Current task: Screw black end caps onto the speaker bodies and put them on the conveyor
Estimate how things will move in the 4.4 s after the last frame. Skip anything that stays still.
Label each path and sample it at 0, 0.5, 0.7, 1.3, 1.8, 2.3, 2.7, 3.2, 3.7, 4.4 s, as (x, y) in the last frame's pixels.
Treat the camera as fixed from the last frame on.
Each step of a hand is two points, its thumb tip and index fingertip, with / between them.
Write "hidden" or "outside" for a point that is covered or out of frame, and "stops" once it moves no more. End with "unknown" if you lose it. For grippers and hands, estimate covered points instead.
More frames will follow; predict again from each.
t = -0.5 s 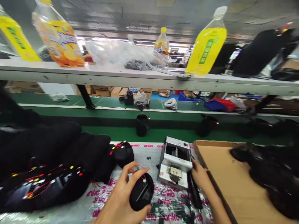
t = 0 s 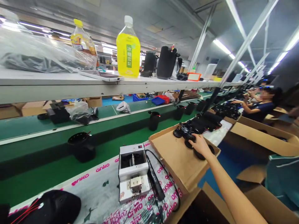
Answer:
black end cap with strap: (191, 141) (188, 144) (164, 206) outside outside outside outside (136, 222) (126, 206) (113, 222)
right hand: (188, 136)/(190, 134) (188, 138)/(187, 141) (165, 208)/(164, 203) outside/(134, 220) outside outside/(113, 219) outside outside (131, 214)/(125, 190) outside/(108, 213)

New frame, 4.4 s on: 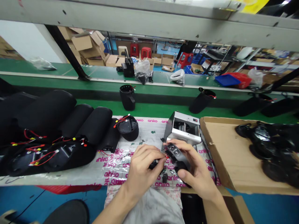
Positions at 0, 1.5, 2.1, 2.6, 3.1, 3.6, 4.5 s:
black cylindrical speaker body: (156, 166) (150, 165) stops
black end cap with strap: (177, 157) (158, 165) (152, 163) (151, 164) stops
left hand: (163, 156)/(166, 160) (152, 164)/(154, 157) (142, 153)/(153, 147) (137, 159)/(142, 158) (138, 158)/(142, 155) (139, 166)/(140, 155) (149, 147)/(152, 152)
right hand: (177, 173)/(173, 149) (159, 181)/(160, 155) (159, 172)/(166, 149) (161, 167)/(161, 159) (162, 164)/(161, 156) (161, 164)/(159, 158) (164, 164)/(163, 160)

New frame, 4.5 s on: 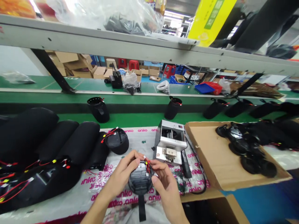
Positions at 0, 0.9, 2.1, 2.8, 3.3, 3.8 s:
black electric screwdriver: (186, 165) (229, 173) (166, 172) (147, 162) (141, 161) (141, 162)
left hand: (139, 159)/(142, 164) (142, 157)/(152, 168) (140, 158)/(151, 166) (140, 156)/(152, 165) (140, 156)/(149, 171) unknown
right hand: (154, 175)/(154, 170) (265, 163)/(233, 151) (200, 170)/(179, 183) (168, 154)/(144, 160) (143, 155)/(124, 168) (126, 163)/(112, 179)

